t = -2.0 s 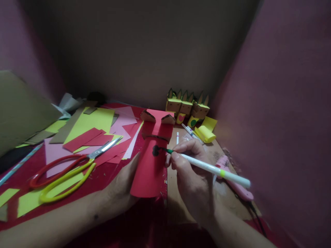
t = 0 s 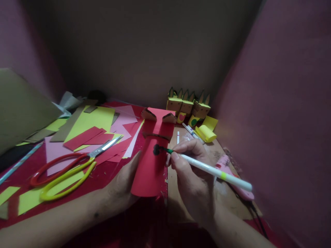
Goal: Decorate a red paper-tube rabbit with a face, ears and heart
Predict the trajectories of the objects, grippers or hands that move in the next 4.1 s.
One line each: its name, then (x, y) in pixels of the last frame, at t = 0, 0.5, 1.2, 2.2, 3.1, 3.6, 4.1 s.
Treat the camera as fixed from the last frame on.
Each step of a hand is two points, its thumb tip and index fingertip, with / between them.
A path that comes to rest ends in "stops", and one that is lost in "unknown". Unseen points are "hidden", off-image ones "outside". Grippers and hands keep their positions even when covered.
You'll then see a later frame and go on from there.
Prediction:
left hand: (156, 157)/(157, 164) (160, 159)/(158, 162) (160, 162)/(158, 166) (161, 165)/(156, 165) unknown

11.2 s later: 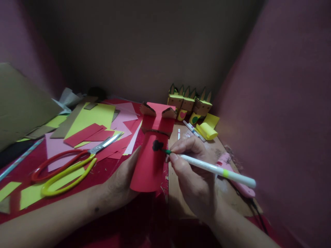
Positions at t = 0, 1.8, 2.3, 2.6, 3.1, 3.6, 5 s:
right hand: (170, 156)/(177, 156) (172, 155)/(179, 155) (172, 155)/(180, 156) (172, 151)/(181, 154) (171, 155)/(179, 156) (173, 150)/(182, 153) (173, 149)/(182, 152)

